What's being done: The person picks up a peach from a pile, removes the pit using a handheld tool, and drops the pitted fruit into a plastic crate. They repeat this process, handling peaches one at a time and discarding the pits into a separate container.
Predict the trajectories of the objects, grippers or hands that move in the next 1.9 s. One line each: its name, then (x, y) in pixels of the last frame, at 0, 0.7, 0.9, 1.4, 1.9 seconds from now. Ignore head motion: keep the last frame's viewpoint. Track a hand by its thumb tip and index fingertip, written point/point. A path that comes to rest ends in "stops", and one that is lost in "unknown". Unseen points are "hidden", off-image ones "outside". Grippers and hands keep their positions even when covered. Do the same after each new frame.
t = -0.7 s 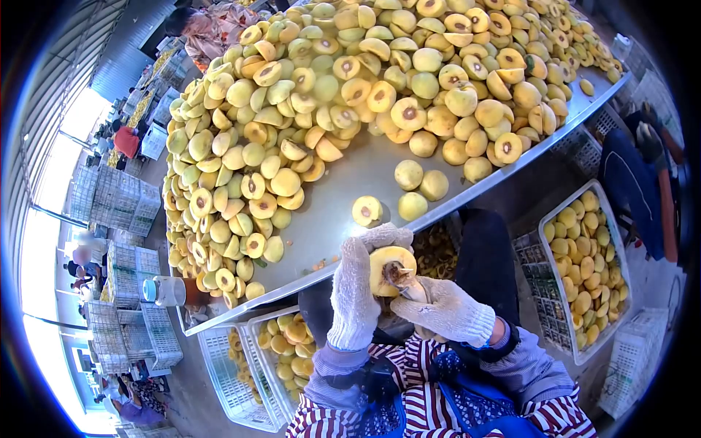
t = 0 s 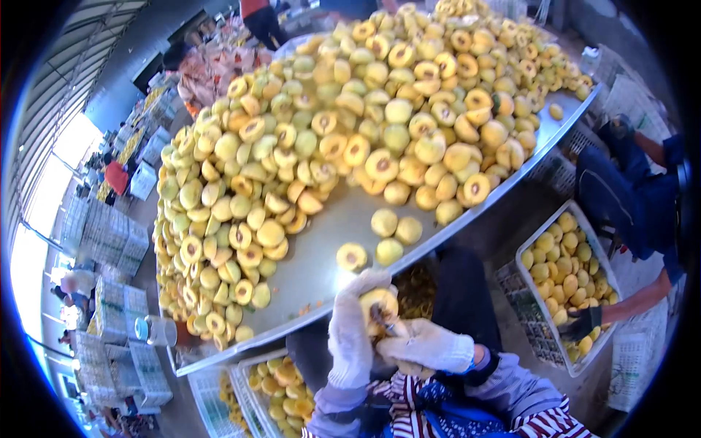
yellow peach half: (378, 309) (355, 321) (357, 329) (368, 329) (383, 327)
handheld pitting tool: (395, 327) (391, 334) (388, 339) (392, 347) (399, 348)
left hand: (345, 299)/(375, 280) (325, 315)/(346, 289) (325, 322)/(349, 293) (357, 332)/(359, 299) (366, 328)/(372, 305)
right hand: (379, 347)/(390, 358) (375, 356)/(377, 336) (371, 359)/(374, 338) (376, 370)/(387, 376) (385, 372)/(402, 384)

